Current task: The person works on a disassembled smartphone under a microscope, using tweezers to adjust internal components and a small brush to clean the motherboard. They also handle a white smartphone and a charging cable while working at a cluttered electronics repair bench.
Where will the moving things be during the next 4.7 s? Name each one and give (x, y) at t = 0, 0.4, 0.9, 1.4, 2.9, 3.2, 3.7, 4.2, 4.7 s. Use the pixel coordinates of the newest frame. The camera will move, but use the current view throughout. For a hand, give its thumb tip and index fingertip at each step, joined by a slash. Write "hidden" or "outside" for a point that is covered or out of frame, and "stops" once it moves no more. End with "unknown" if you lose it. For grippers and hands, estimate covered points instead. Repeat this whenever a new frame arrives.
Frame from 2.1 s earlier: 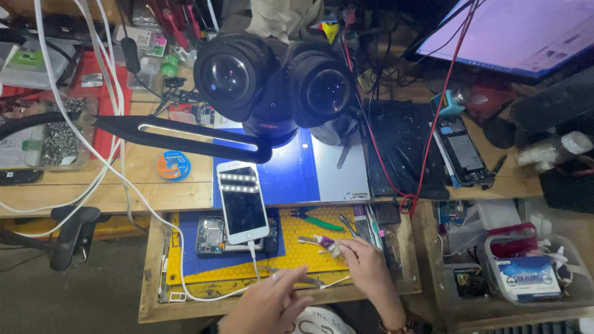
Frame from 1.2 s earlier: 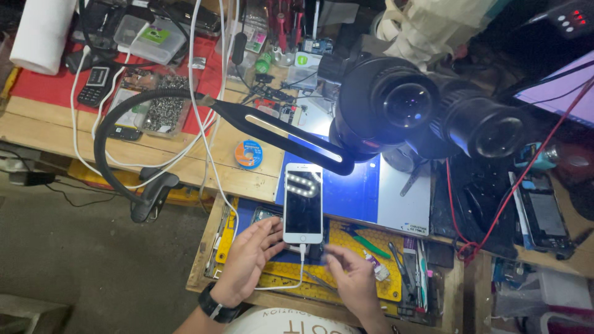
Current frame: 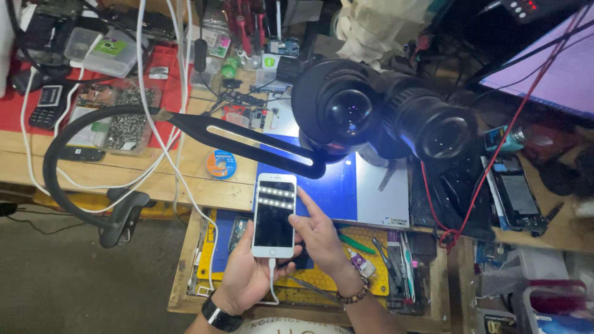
white smartphone: (275, 215) (275, 215) (256, 206) (236, 196) (221, 175) stops
white charging cable: (213, 246) (213, 246) (213, 246) (213, 246) (213, 246) (201, 275) (202, 269) (159, 266) (150, 272)
left hand: (249, 220)/(287, 222) (249, 223)/(283, 223) (227, 214)/(266, 217) (204, 198)/(244, 202) (223, 226)/(194, 205) (208, 279)/(192, 271) (224, 297)/(212, 282) (195, 295)/(195, 287) (193, 291)/(186, 277)
right hand: (292, 219)/(296, 190) (288, 224)/(295, 191) (284, 231)/(291, 196) (288, 231)/(294, 197) (298, 278)/(305, 235) (318, 281)/(323, 246) (316, 290)/(318, 259) (314, 297)/(315, 266) (300, 274)/(307, 239)

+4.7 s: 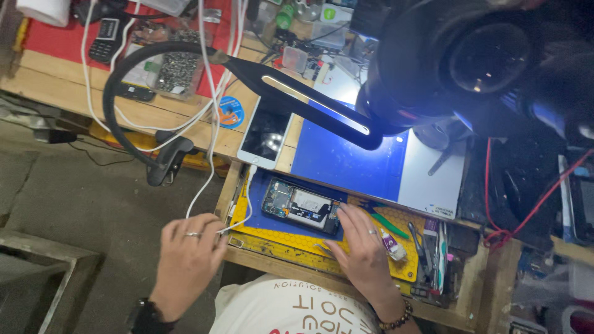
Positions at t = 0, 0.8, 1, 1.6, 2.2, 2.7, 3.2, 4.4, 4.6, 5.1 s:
disassembled smartphone with exposed motherboard: (302, 207) (302, 209) (304, 215) (340, 201) (345, 175) (349, 179) (347, 178) (349, 178) (353, 179) (355, 177)
left hand: (226, 240)/(220, 226) (288, 231)/(269, 202) (288, 231)/(269, 202) (322, 214)/(303, 174) (344, 148)/(345, 141) (336, 163)/(347, 148) (347, 208)/(346, 154) (350, 207)/(350, 161) (355, 201)/(356, 156) (353, 198)/(355, 158)
right hand: (328, 243)/(341, 211) (324, 241)/(336, 203) (324, 251)/(334, 207) (334, 241)/(366, 203) (353, 207)/(367, 183) (362, 156)/(370, 161) (356, 149)/(366, 137) (366, 170)/(373, 162) (364, 172)/(373, 161) (352, 192)/(365, 171)

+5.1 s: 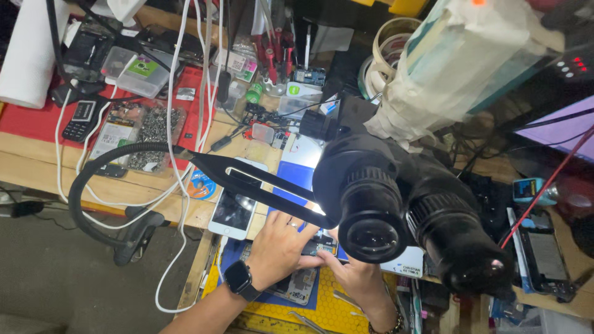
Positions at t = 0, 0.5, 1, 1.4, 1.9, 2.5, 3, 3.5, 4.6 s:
disassembled smartphone with exposed motherboard: (321, 241) (322, 236) (319, 236) (316, 243) (316, 247) (317, 250) (318, 250) (318, 249) (335, 239)
left hand: (322, 263)/(320, 223) (318, 263)/(317, 222) (319, 258)/(319, 214) (322, 258)/(320, 215) (324, 259)/(322, 215) (325, 258)/(324, 212) (326, 258)/(324, 212) (327, 256)/(326, 213) (342, 264)/(336, 224)
right hand: (321, 254)/(332, 233) (319, 272)/(331, 231) (316, 277)/(334, 232) (311, 239)/(325, 210) (309, 241)/(327, 207) (311, 240)/(332, 203) (310, 241)/(332, 201) (310, 242)/(334, 204) (315, 241)/(335, 207)

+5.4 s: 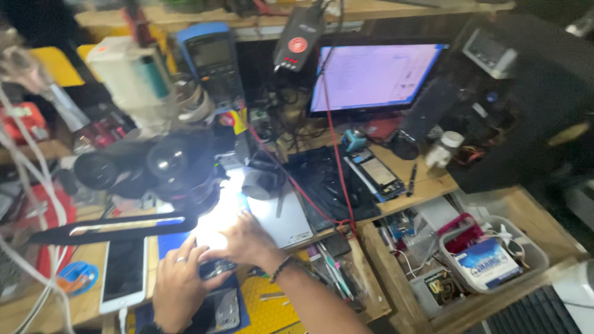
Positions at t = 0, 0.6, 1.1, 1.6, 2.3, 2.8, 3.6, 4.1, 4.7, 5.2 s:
disassembled smartphone with exposed motherboard: (215, 250) (203, 252) (207, 252) stops
left hand: (234, 267)/(210, 241) (218, 272)/(192, 246) (221, 274)/(198, 245) (222, 275)/(199, 247) stops
right hand: (188, 257)/(197, 225) (195, 260)/(200, 229) (200, 262)/(210, 235) (198, 263)/(207, 232) (200, 263)/(205, 230) (200, 254)/(210, 225) (199, 255)/(208, 230) (200, 254)/(216, 230) (198, 253)/(208, 228) (198, 253)/(205, 228)

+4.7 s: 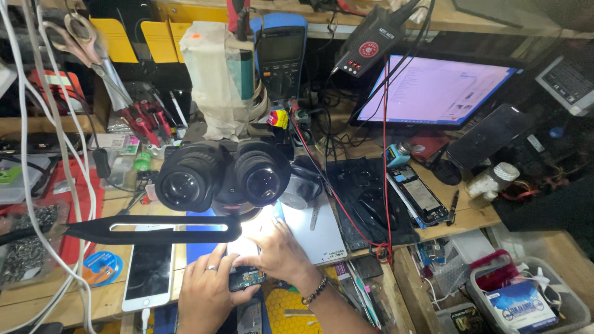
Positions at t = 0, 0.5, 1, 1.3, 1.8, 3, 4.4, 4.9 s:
right hand: (233, 262)/(243, 234) (233, 263)/(240, 234) (232, 261)/(249, 236) (231, 263)/(245, 234) (230, 262)/(246, 234) (304, 257)/(304, 248) (339, 295)/(343, 289) outside

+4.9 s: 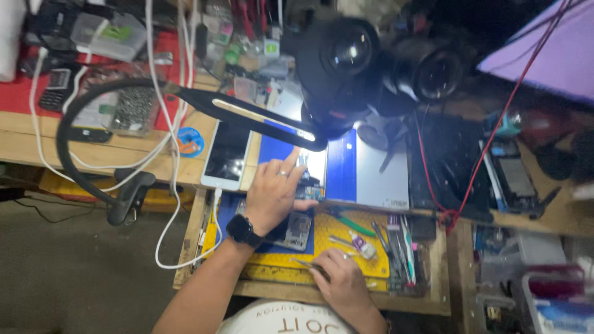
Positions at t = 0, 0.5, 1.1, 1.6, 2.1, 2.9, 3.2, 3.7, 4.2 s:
metal tweezers: (310, 265) (345, 168) (340, 147) (341, 151) (337, 152) (354, 151) (364, 153) (367, 194) (359, 269)
right hand: (314, 270)/(317, 264) (347, 169)/(348, 164) (344, 161)/(337, 152) (341, 161)/(335, 152) (341, 163)/(333, 151) (348, 161)/(343, 151) (351, 160)/(344, 150) (365, 200)/(364, 192) (355, 263)/(360, 255)

